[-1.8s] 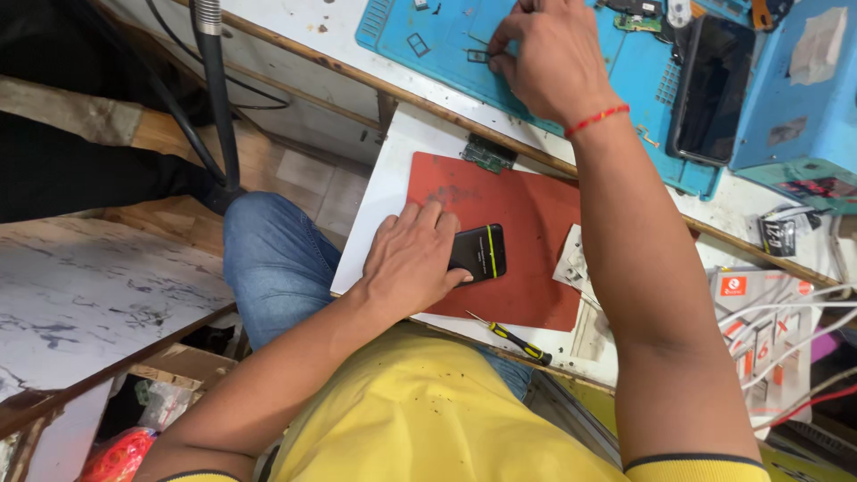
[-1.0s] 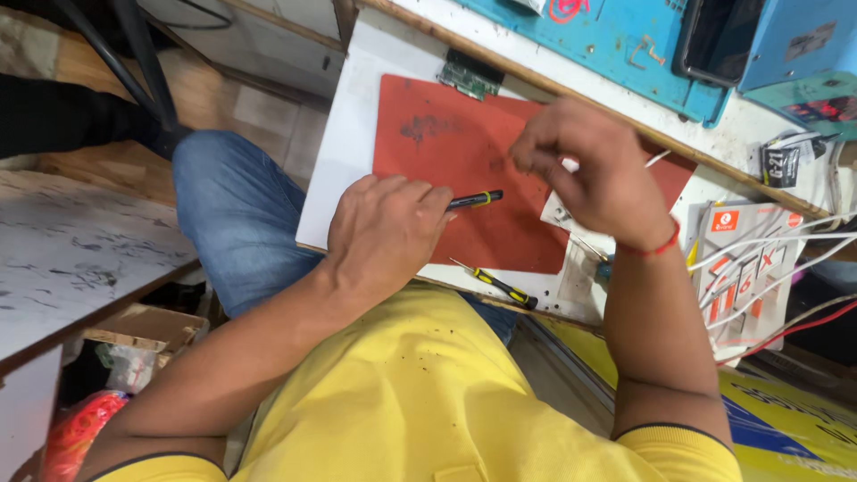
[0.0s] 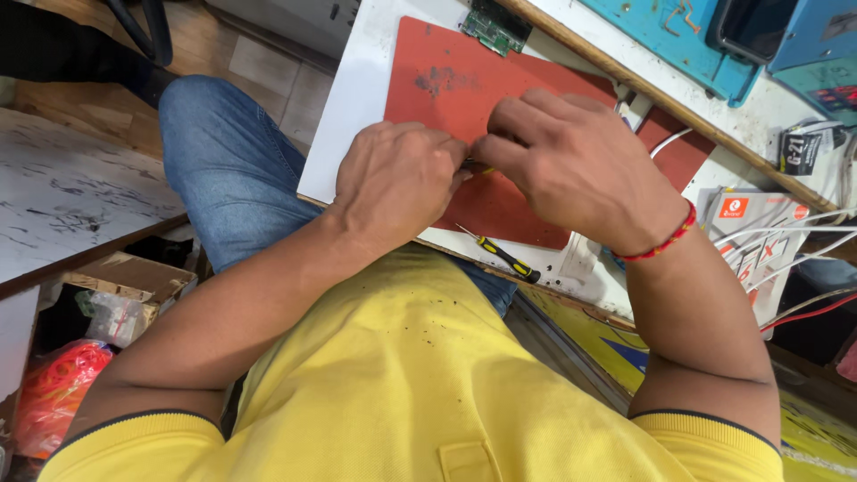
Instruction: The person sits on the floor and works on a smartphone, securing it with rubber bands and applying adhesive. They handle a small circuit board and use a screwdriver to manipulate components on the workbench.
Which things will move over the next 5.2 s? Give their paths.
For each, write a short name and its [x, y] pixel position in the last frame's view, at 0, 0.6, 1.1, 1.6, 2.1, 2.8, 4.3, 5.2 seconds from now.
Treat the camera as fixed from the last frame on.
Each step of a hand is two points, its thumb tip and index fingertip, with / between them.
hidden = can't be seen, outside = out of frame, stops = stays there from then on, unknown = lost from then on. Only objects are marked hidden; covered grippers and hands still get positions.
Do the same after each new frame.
black smartphone with rubber bands: [470, 165] [469, 165] [470, 164] [469, 162] [469, 161] [470, 154] [467, 162] [461, 132]
left hand: [463, 172]/[451, 170] [463, 173]/[449, 169] [463, 173]/[452, 168] [467, 168]/[452, 166] [460, 169]/[446, 162] [462, 165]/[449, 158] [466, 168]/[457, 106] [467, 178]/[452, 111]
right hand: [509, 168]/[486, 161] [509, 159]/[500, 145] [512, 156]/[497, 144] [500, 162]/[488, 147] [502, 160]/[490, 148] [500, 155]/[494, 147] [522, 138]/[526, 139] outside

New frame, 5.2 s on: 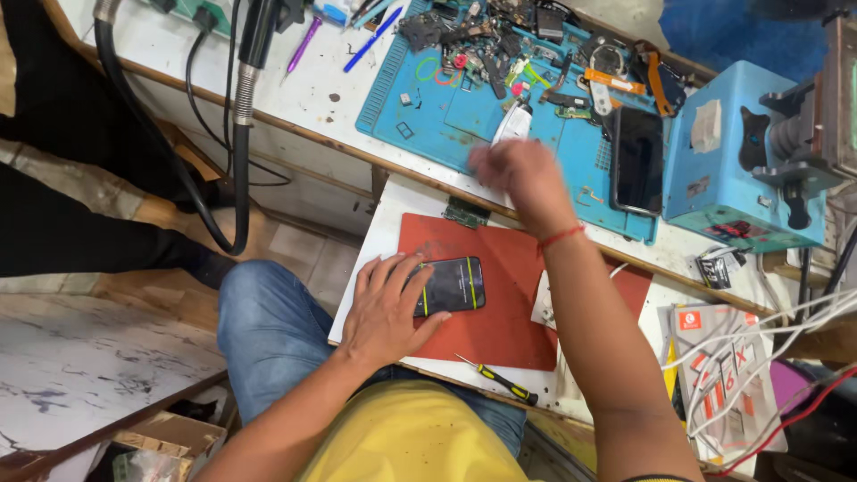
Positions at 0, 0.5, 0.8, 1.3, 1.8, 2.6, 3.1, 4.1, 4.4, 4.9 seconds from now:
black smartphone with rubber bands: [437, 288] [443, 291] [440, 294] [444, 286] [433, 303] [427, 299] [426, 299] [424, 292] [421, 305] [421, 305]
left hand: [446, 323]/[428, 274] [446, 326]/[435, 274] [446, 324]/[434, 280] [453, 321]/[438, 281] [434, 313]/[424, 287] [426, 306]/[418, 296] [422, 308]/[414, 297] [414, 305]/[407, 292] [458, 258]/[446, 240] [506, 156]/[492, 124]
right hand: [501, 155]/[494, 168] [454, 236]/[449, 234] [447, 239]/[447, 237] [518, 288]/[524, 286] [490, 294]/[490, 285] [454, 282]/[440, 267] [444, 281]/[444, 278] [476, 284]/[478, 271] [554, 254]/[562, 242] [524, 160]/[531, 156]

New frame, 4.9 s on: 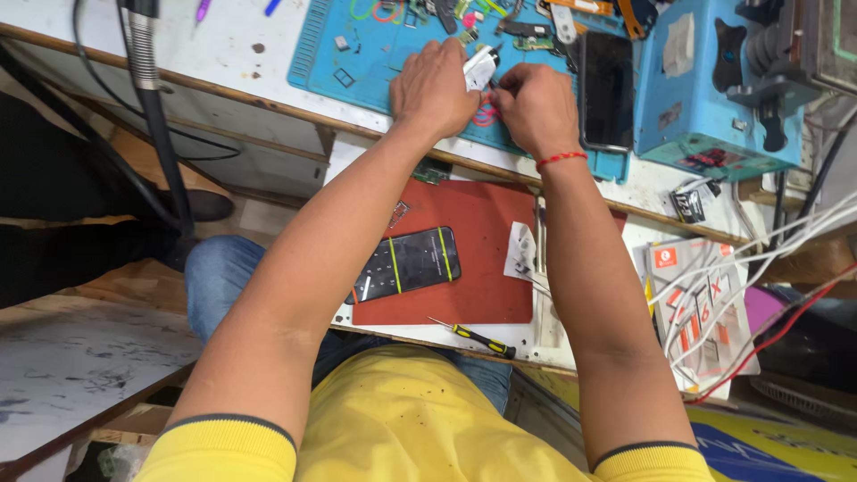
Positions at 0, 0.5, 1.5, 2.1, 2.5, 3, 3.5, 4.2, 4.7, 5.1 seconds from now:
glue tube: [478, 70] [442, 138] [418, 271] [417, 270] [421, 266] [422, 260] [429, 314] [468, 26] stops
small black glue cap: [494, 56] [543, 97] [481, 244] [475, 245] [475, 247] [479, 245] [461, 309] hidden hidden hidden
left hand: [473, 93]/[452, 58] [443, 151]/[437, 112] [434, 285]/[436, 250] [434, 290]/[436, 254] [433, 291]/[436, 253] [435, 293]/[436, 255] [453, 325]/[451, 288] [446, 116]/[453, 108] [212, 307]/[222, 306] outside
right hand: [494, 95]/[501, 90] [547, 105]/[549, 88] [492, 247]/[496, 233] [487, 249]/[490, 233] [487, 251]/[491, 236] [491, 253]/[493, 237] [454, 301]/[452, 280] [472, 257]/[474, 244] [410, 248]/[409, 233] [440, 272]/[440, 255]

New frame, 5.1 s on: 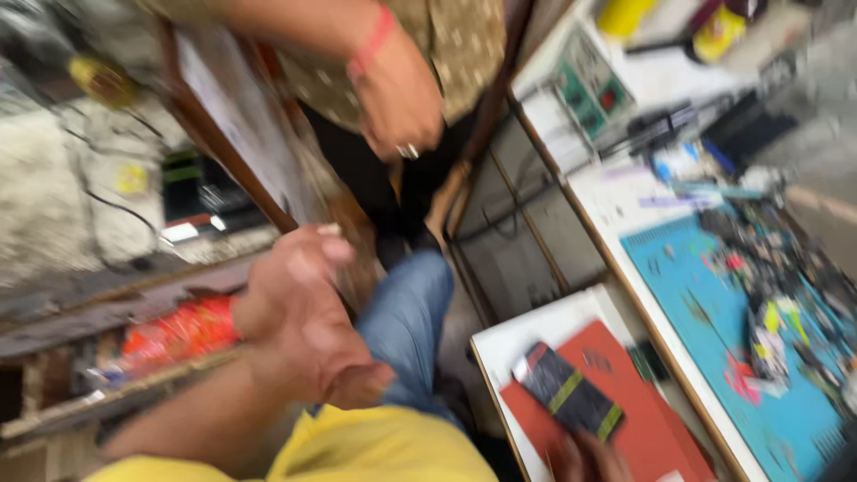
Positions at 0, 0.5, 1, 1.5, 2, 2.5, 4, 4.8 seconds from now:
black smartphone with rubber bands: [568, 392] [560, 374] [551, 358] [559, 328] [572, 332] [544, 343] [533, 378] [545, 365]
black SIM tray: [597, 361] [597, 361] [574, 331] [580, 313] hidden hidden hidden hidden
red and white SIM card: hidden hidden hidden hidden hidden hidden [128, 339] [526, 326]
left hand: [392, 352]/[351, 305] [524, 374]/[536, 352] [520, 366]/[533, 343] [527, 365]/[544, 317] [538, 361]/[548, 317] [524, 374]/[539, 323] [65, 330]/[105, 318] [544, 290]/[558, 317]
right hand: [558, 427]/[568, 417] [575, 421]/[582, 419] [579, 341]/[593, 338] [569, 324]/[594, 325] [578, 324]/[588, 329] [572, 364]/[584, 364] [550, 386]/[561, 392] [563, 377]/[574, 382]

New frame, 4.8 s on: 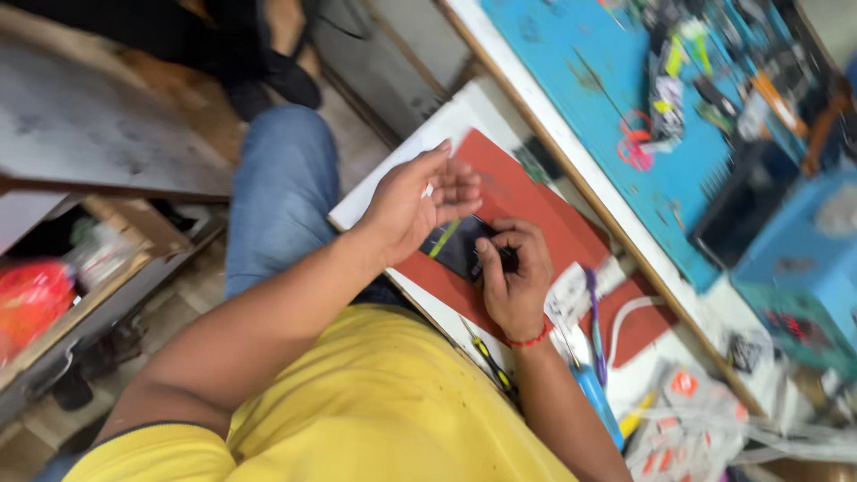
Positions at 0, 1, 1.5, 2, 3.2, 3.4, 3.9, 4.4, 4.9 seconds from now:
black smartphone with rubber bands: [455, 241] [535, 202] stops
black SIM tray: hidden [515, 236] [502, 207] [507, 187] [543, 220] [543, 223] [541, 223] [540, 223] [536, 230]
red and white SIM card: [427, 191] [546, 176] [546, 176] [538, 178] [563, 227] [562, 228] stops
left hand: [438, 138]/[464, 164] [511, 241]/[511, 224] [516, 186]/[519, 171] [502, 172]/[500, 169] [528, 217]/[524, 215] [528, 219]/[525, 217] [525, 220]/[521, 218] stops
right hand: [482, 236]/[494, 238] [507, 243]/[533, 231] [549, 204]/[558, 195] [532, 191]/[536, 186] [559, 242]/[568, 238] [556, 242]/[566, 238] [558, 244]/[564, 227] [559, 249]/[560, 240] [554, 251]/[553, 239]

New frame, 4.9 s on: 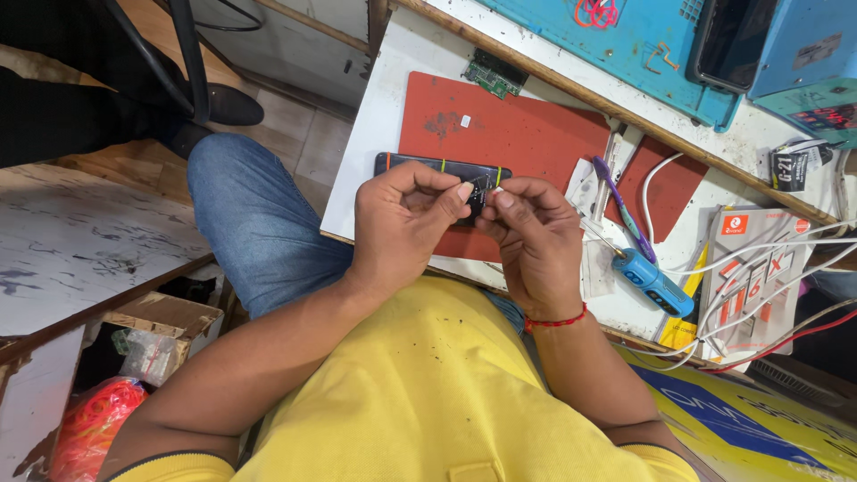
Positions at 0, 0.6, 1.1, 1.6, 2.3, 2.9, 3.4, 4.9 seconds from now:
black SIM tray: [479, 189] [483, 196] hidden hidden [458, 179] [447, 167] [449, 161] [465, 176]
red and white SIM card: [498, 190] [493, 191] [486, 203] [494, 164] [469, 178] [456, 163] [456, 158] [471, 171]
white SIM card: [466, 120] [466, 120] [466, 120] [466, 120] [466, 120] [460, 127] hidden [461, 176]
left hand: [465, 191]/[461, 189] [475, 211]/[474, 206] [476, 219]/[472, 215] [460, 213]/[458, 211] [445, 187]/[449, 176] [430, 170]/[433, 161] [427, 169]/[430, 160] [450, 189]/[452, 184]
right hand: [511, 198]/[506, 186] [503, 198]/[503, 190] [494, 205]/[495, 186] [488, 203]/[480, 198] [481, 181]/[476, 174] [476, 133]/[477, 121] [479, 141]/[483, 129] [478, 180]/[496, 169]

